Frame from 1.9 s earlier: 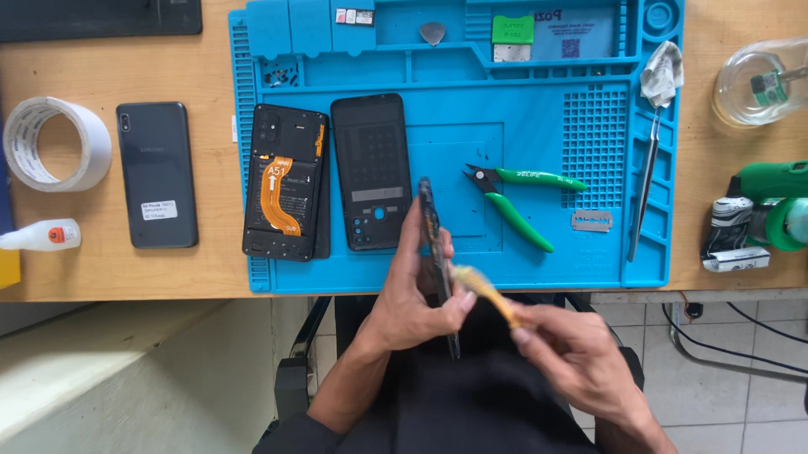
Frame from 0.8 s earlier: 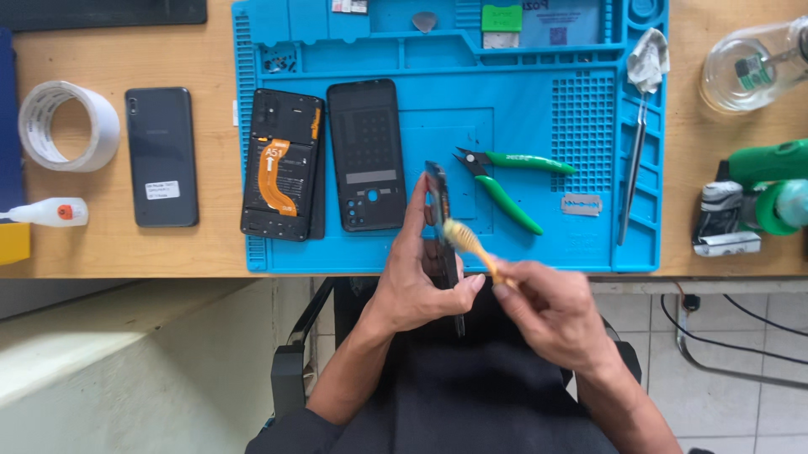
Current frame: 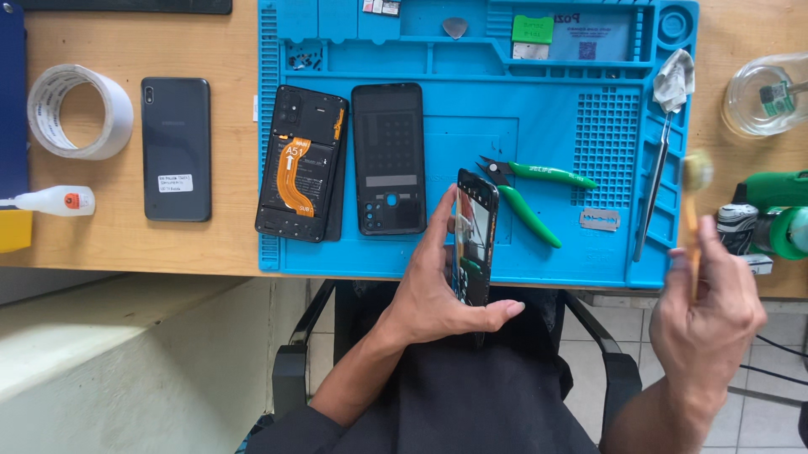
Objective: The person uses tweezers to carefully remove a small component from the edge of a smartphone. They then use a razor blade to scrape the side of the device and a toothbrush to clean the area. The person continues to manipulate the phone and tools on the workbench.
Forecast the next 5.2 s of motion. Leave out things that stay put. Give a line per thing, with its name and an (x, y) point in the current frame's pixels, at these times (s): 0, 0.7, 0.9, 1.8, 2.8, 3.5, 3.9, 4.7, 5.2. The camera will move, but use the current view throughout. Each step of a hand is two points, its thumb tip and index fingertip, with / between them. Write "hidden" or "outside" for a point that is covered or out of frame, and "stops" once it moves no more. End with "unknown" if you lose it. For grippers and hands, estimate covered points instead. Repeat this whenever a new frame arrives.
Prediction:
black smartphone with exposed edge: (475, 250) (457, 236) (456, 235) (474, 245) stops
left hand: (514, 308)/(456, 184) (502, 258)/(440, 182) (501, 256)/(433, 182) (507, 283)/(460, 179) (509, 284)/(461, 180) stops
right hand: (683, 251)/(711, 215) (468, 293)/(517, 256) (470, 289)/(514, 257) (514, 347)/(502, 249) (488, 326)/(496, 248) (490, 325)/(500, 248) (489, 323)/(496, 248) (490, 326)/(503, 250) (488, 324)/(495, 244)

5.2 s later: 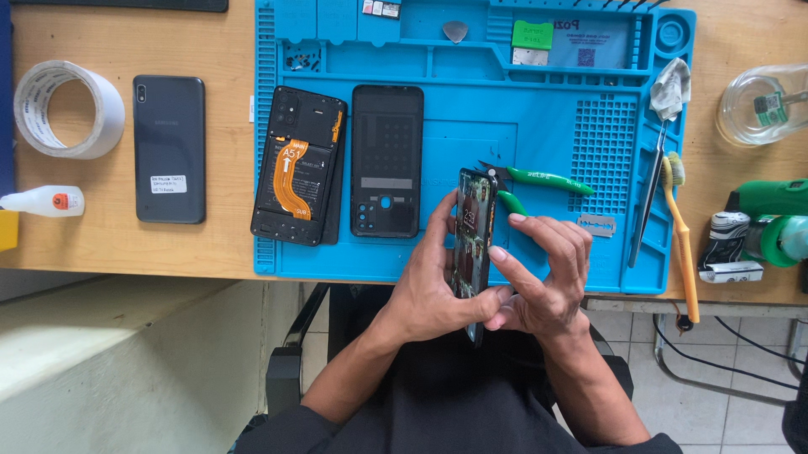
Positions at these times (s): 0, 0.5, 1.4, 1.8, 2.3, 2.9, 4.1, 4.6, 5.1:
left hand: (506, 291)/(466, 192) (505, 291)/(466, 190) (506, 300)/(460, 192) (507, 300)/(460, 193) (508, 303)/(461, 194) (508, 303)/(460, 194) (508, 299)/(461, 191) (507, 299)/(460, 191) (468, 296)/(485, 213)
right hand: (488, 332)/(495, 252) (485, 325)/(492, 250) (486, 315)/(486, 252) (485, 313)/(486, 253) (484, 314)/(488, 253) (486, 314)/(487, 252) (486, 313)/(487, 252) (485, 314)/(489, 252) (521, 216)/(552, 180)

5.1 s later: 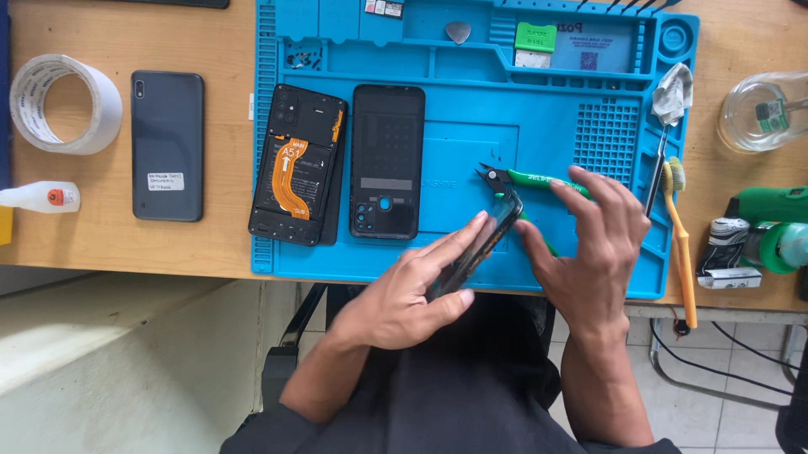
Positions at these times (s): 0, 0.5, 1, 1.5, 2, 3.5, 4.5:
razor blade: (605, 229) (605, 229) (605, 229) hidden hidden hidden (497, 286)
green-handled cutters: (506, 180) (506, 180) (506, 180) (511, 181) (533, 163) stops
left hand: (467, 298)/(485, 214) (451, 273)/(448, 262) (463, 267)/(461, 253) (465, 246)/(460, 220) (464, 252)/(458, 227) (460, 256)/(469, 258) (454, 271)/(464, 266)
right hand: (521, 218)/(554, 182) (539, 214)/(585, 178) (664, 214)/(690, 211) (537, 205)/(548, 182) (574, 185)/(584, 165) (577, 245)/(590, 236) (505, 287)/(509, 280)

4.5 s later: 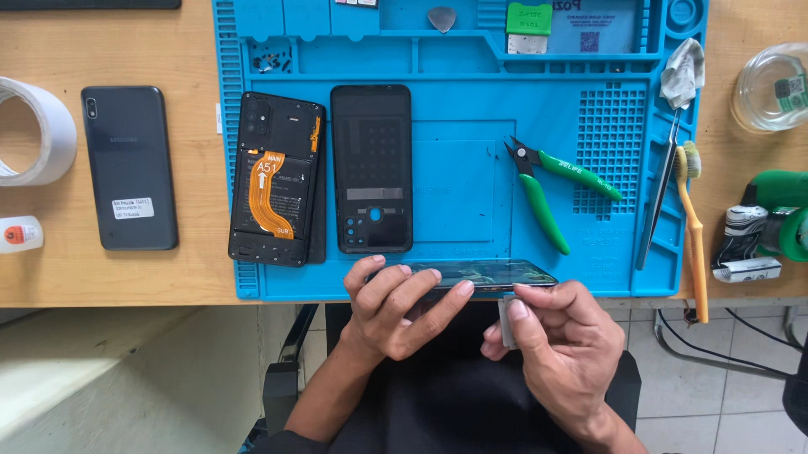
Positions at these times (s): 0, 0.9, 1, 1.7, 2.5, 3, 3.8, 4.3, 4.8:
black smartphone with exposed edge: (470, 274) (468, 274) (468, 273) (469, 274) (470, 274) (469, 274) (493, 263) (518, 260) (522, 259)
razor blade: (508, 323) (494, 314) (494, 313) (494, 312) (491, 312) (492, 311) (523, 276) (540, 262) (543, 259)
left hand: (456, 293)/(467, 288) (463, 308)/(468, 289) (463, 306)/(468, 289) (473, 318)/(469, 289) (470, 312)/(469, 289) (472, 317)/(469, 289) (487, 293)/(471, 261) (541, 321)/(519, 259) (540, 315)/(525, 258)
right hand: (513, 306)/(517, 298) (500, 296)/(510, 299) (500, 296)/(510, 299) (502, 293)/(512, 298) (502, 292)/(512, 298) (502, 291)/(511, 298) (532, 264)/(539, 262) (545, 252)/(548, 249) (546, 246)/(550, 241)

